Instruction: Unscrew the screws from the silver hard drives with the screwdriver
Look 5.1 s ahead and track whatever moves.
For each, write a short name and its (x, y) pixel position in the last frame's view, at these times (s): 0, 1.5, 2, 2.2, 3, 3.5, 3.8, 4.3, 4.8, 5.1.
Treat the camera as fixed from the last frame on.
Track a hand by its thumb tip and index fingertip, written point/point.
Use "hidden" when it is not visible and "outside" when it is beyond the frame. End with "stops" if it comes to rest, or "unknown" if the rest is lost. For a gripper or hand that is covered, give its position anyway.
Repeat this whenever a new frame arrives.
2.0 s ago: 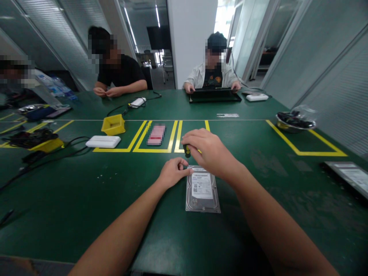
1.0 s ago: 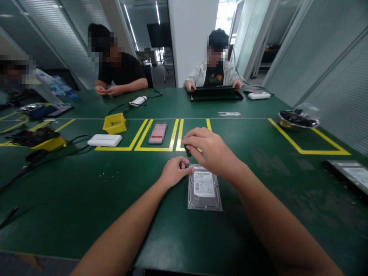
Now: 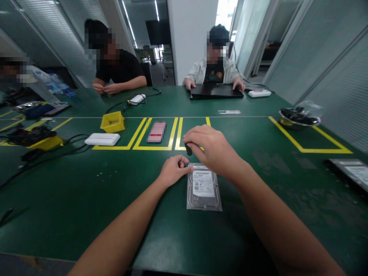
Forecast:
right hand: (190, 143)/(185, 145) (190, 146)/(188, 147) (190, 146)/(189, 148) (193, 144)/(193, 147) (192, 143)/(189, 145) (188, 144)/(185, 145) stops

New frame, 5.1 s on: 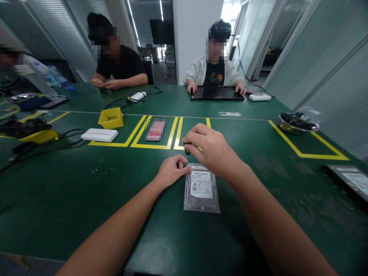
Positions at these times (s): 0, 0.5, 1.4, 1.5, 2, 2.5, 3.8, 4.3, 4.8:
right hand: (188, 144)/(184, 146) (188, 145)/(185, 145) (188, 143)/(186, 144) (189, 143)/(186, 144) (189, 145)/(183, 143) (192, 142)/(188, 143) (187, 143)/(185, 142) (188, 143)/(191, 140) (188, 143)/(184, 142)

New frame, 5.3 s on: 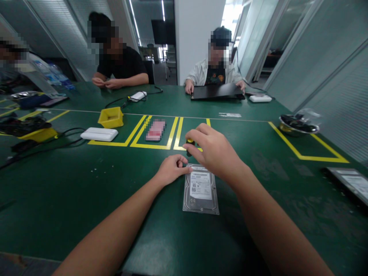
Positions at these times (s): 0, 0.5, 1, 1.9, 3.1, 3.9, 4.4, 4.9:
right hand: (186, 145)/(188, 142) (188, 143)/(185, 141) (189, 144)/(181, 142) (192, 142)/(182, 139) (195, 142)/(184, 140) (191, 141)/(184, 138) stops

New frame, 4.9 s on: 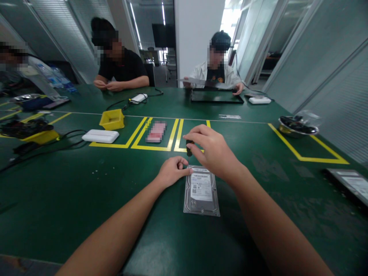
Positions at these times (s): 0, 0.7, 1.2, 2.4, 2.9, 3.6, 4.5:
black and yellow screwdriver: (190, 148) (195, 144) (221, 145) (236, 163) (238, 163) (243, 162) (243, 162)
left hand: (193, 171)/(186, 166) (192, 171)/(186, 166) (192, 171)/(186, 164) (192, 171)/(186, 166) (191, 171)/(184, 162) (117, 160)/(114, 160) (116, 168)/(111, 169)
right hand: (190, 144)/(184, 140) (200, 142)/(190, 135) (229, 146)/(219, 130) (239, 171)/(243, 170) (237, 170)/(240, 166) stops

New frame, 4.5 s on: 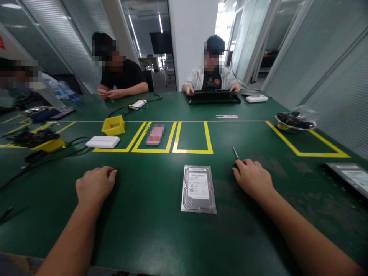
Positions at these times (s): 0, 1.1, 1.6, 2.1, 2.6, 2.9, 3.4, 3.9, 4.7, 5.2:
tiny silver screw: hidden hidden hidden hidden hidden hidden hidden (200, 170) (209, 189) (210, 193)
left hand: (116, 170)/(113, 172) (113, 173)/(111, 174) (112, 172)/(110, 176) (114, 171)/(109, 176) (111, 165)/(111, 168) (121, 164)/(119, 164) (159, 153)/(159, 154) (201, 170)/(199, 167) (208, 189)/(205, 189) (210, 193)/(206, 194)
right hand: (235, 168)/(237, 164) (235, 168)/(237, 165) (235, 168)/(237, 164) (235, 168)/(237, 165) (235, 168)/(237, 165) (235, 168)/(237, 165) (235, 168)/(237, 165) (235, 168)/(238, 162) (217, 193)/(215, 193) (216, 195)/(218, 198)

